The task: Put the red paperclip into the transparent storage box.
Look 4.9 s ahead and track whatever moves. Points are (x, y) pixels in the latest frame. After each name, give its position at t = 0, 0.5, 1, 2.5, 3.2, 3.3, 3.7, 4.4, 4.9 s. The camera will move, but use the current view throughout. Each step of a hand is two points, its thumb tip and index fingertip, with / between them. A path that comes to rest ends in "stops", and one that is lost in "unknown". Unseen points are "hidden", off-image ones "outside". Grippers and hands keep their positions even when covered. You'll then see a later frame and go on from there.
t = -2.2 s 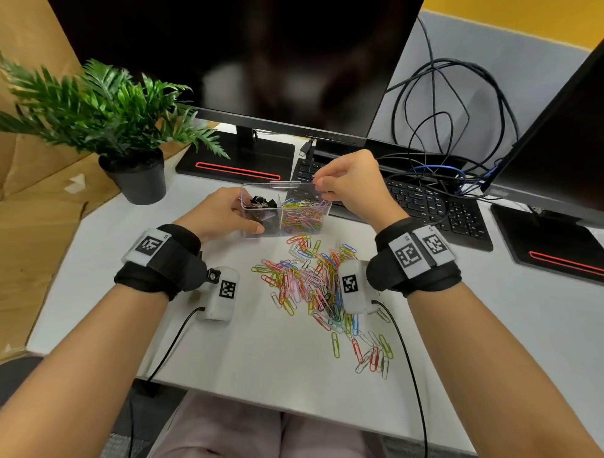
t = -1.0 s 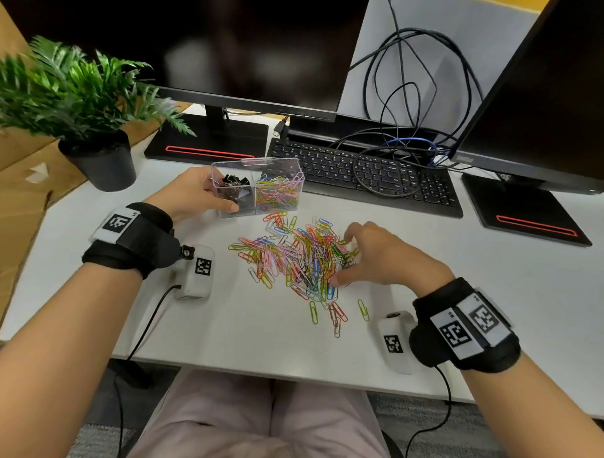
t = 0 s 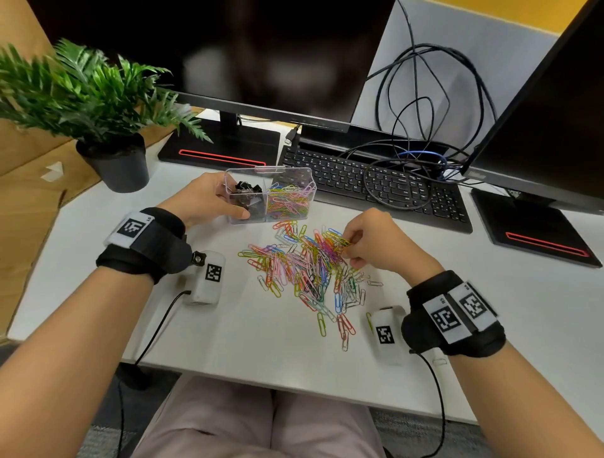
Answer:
bunch of yellow and green paperclips: (342, 249) (331, 191) (298, 165) (284, 188) hidden hidden hidden hidden hidden
small bunch of red and mixed paperclips: hidden hidden hidden hidden (323, 240) (323, 235) (327, 215) (295, 155) (287, 184)
right hand: (347, 253)/(353, 250) (332, 204)/(335, 193) (297, 176)/(297, 172) (318, 217)/(320, 200) (320, 251)/(321, 240) (321, 246)/(320, 236) (328, 224)/(325, 218) (296, 159)/(295, 149) (316, 189)/(286, 172)

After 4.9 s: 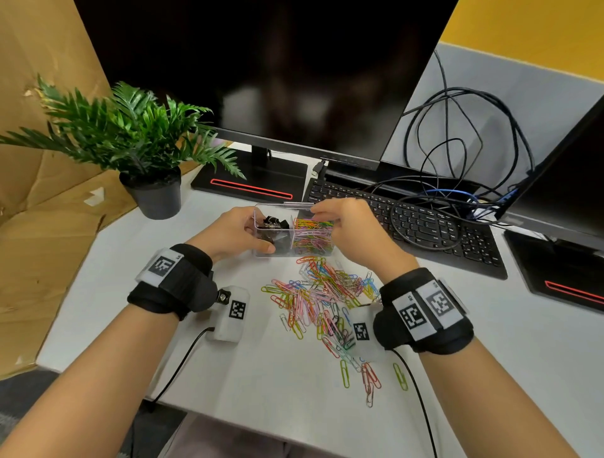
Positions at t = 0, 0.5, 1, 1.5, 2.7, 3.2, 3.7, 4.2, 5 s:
bunch of pink and yellow paperclips: hidden hidden hidden (336, 273) (317, 220) (316, 225) (316, 225) hidden hidden
bunch of blue and mixed paperclips: hidden hidden hidden hidden hidden hidden hidden (341, 284) (327, 213)
right hand: (344, 228)/(314, 209) (349, 228)/(325, 209) (318, 295)/(338, 269) (338, 275)/(341, 268) (327, 213)/(321, 206) (347, 265)/(353, 249) (336, 303)/(341, 278) (352, 284)/(342, 286) (333, 209)/(330, 205)

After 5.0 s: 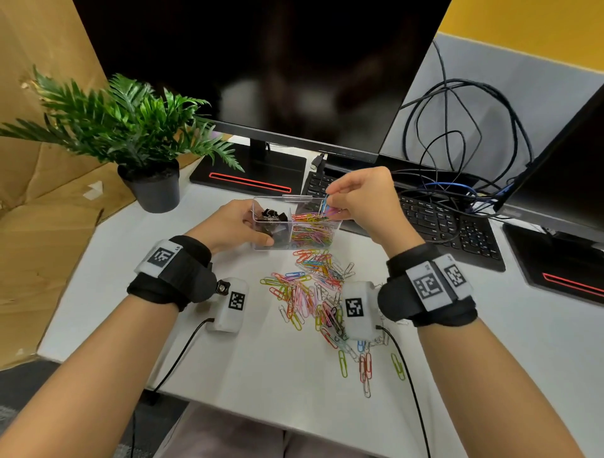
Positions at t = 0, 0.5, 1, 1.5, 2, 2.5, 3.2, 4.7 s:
bunch of blue and mixed paperclips: (326, 205) (316, 219) hidden hidden hidden hidden hidden hidden
bunch of pale mixed paperclips: hidden hidden hidden hidden hidden (324, 264) (332, 239) hidden
right hand: (331, 202)/(328, 197) (334, 191)/(329, 189) (320, 226)/(314, 218) (331, 199)/(327, 197) (323, 277)/(340, 254) (335, 267)/(332, 265) (346, 246)/(342, 247) (351, 221)/(331, 210)

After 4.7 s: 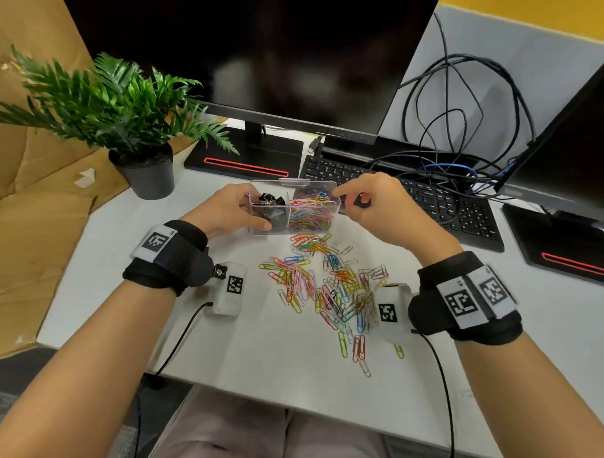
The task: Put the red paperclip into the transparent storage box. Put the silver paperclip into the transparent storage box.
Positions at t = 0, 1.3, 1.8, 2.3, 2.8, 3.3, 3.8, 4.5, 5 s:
bunch of white and mixed paperclips: hidden hidden hidden (351, 274) (354, 258) (332, 178) hidden hidden hidden
left hand: (271, 231)/(265, 211) (271, 230)/(265, 213) (271, 229)/(267, 211) (271, 230)/(265, 211) (272, 228)/(265, 210) (273, 231)/(265, 210) (271, 232)/(263, 207) (300, 287)/(301, 251) (286, 272)/(289, 259)
right hand: (350, 204)/(330, 193) (357, 372)/(379, 334) (360, 292)/(378, 257) (349, 287)/(351, 270) (362, 262)/(371, 264) (335, 183)/(337, 188) (326, 190)/(320, 179) (326, 281)/(324, 252) (335, 256)/(329, 252)

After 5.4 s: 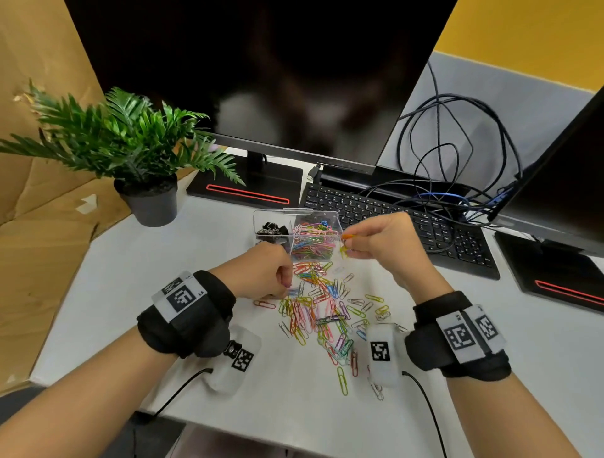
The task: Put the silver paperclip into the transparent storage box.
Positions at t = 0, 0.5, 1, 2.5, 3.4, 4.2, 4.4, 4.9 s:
bunch of yellow and orange paperclips: (343, 245) (318, 214) hidden hidden hidden hidden hidden hidden
bunch of pink and white paperclips: (286, 288) (304, 270) (293, 233) hidden hidden hidden hidden hidden
bunch of red and pink paperclips: hidden hidden hidden (304, 303) (325, 226) (318, 227) stops
left hand: (289, 289)/(289, 287) (302, 275)/(301, 274) (292, 241)/(290, 233) (289, 329)/(316, 292) (317, 229)/(316, 230) (286, 246)/(282, 201) (284, 247)/(283, 213) (285, 246)/(283, 209)
right hand: (348, 247)/(344, 238) (326, 210)/(320, 205) (314, 225)/(306, 223) (357, 250)/(355, 247) (357, 280)/(356, 273) (339, 349)/(331, 281) (335, 340)/(325, 287) (353, 309)/(343, 310)

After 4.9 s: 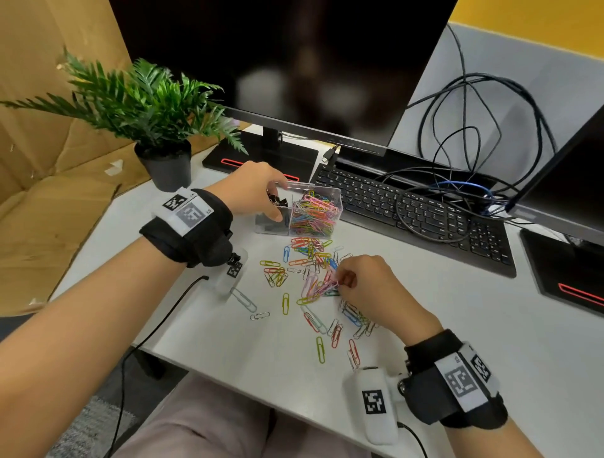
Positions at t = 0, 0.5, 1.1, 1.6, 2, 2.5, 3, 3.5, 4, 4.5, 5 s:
tangle of pink, purple and yellow paperclips: (334, 279) (345, 242) (339, 166) (321, 189) (315, 200) (311, 201) (312, 192) (309, 200) (303, 200) stops
large silver paperclip: (244, 300) (244, 300) (244, 300) (247, 302) (250, 292) (257, 287) (260, 286) (261, 282) (262, 279) (278, 223) (313, 193)
left hand: (283, 218)/(287, 183) (284, 215)/(282, 195) (271, 241)/(270, 230) (241, 297)/(258, 279) (248, 288)/(253, 281) (253, 285)/(254, 280) (254, 283)/(255, 279) (257, 278)/(257, 276) (257, 277)/(256, 274) (283, 231)/(278, 232) (270, 236)/(262, 223)
right hand: (344, 285)/(334, 285) (349, 246)/(348, 249) (350, 171)/(346, 170) (334, 191)/(326, 187) (332, 200)/(321, 198) (311, 210)/(306, 200) (319, 182)/(316, 182) (320, 193)/(317, 195) (312, 194)/(306, 192) (279, 229)/(275, 223) (325, 188)/(320, 185)

